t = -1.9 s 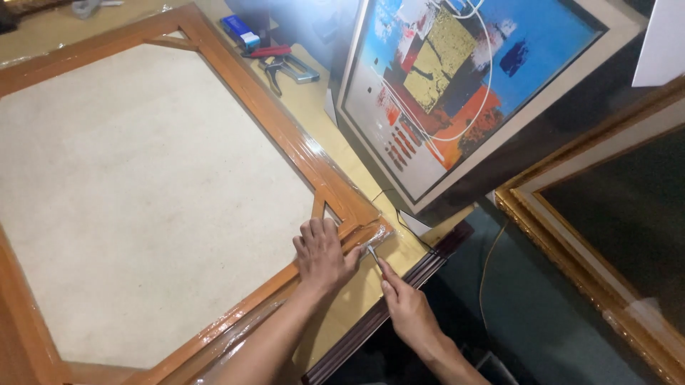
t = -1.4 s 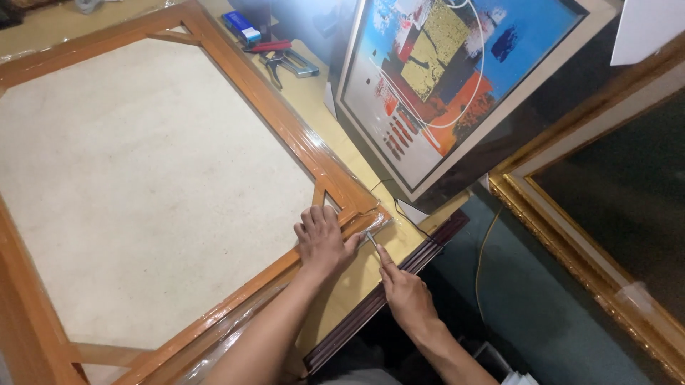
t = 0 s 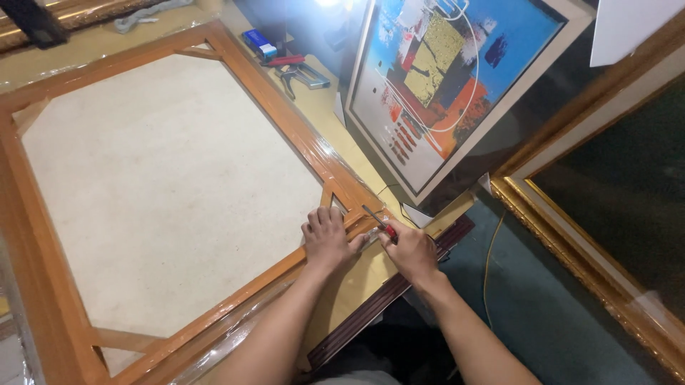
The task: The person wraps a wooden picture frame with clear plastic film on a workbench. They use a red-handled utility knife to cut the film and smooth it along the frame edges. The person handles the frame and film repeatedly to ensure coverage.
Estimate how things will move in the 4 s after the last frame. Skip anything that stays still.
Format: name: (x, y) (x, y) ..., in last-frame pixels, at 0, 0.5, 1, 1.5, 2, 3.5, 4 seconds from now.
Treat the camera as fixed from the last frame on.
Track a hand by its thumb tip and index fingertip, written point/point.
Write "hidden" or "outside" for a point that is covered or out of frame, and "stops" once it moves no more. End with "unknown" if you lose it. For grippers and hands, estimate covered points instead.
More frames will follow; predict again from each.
red-handled tool with metal shaft: (386, 228) (377, 229) (378, 227) (379, 227) (378, 225) (303, 279) outside
left hand: (365, 240)/(340, 225) (367, 239)/(342, 224) (369, 238)/(344, 226) (370, 238)/(344, 226) (368, 239)/(343, 223) (180, 330)/(203, 347) outside
right hand: (380, 236)/(382, 229) (376, 235)/(378, 229) (376, 235)/(380, 231) (375, 234)/(379, 231) (376, 235)/(383, 235) (289, 305)/(296, 295) outside

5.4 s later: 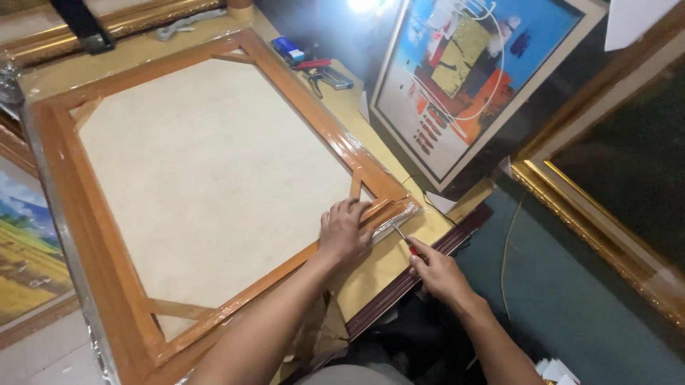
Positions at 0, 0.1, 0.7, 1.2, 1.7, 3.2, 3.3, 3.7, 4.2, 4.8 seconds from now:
red-handled tool with metal shaft: (412, 248) (407, 250) (400, 245) (394, 242) (392, 255) (400, 260) (412, 250) (386, 221) (386, 223) (392, 222)
left hand: (372, 233)/(371, 208) (374, 229)/(361, 196) (375, 237)/(346, 209) stops
right hand: (413, 259)/(408, 241) (408, 261)/(401, 242) (403, 255)/(397, 240) (395, 255)/(390, 238) (385, 265)/(385, 240) (389, 263)/(406, 276) (398, 257)/(411, 266) (381, 232)/(387, 229) (381, 232)/(392, 229) (383, 234)/(385, 228)

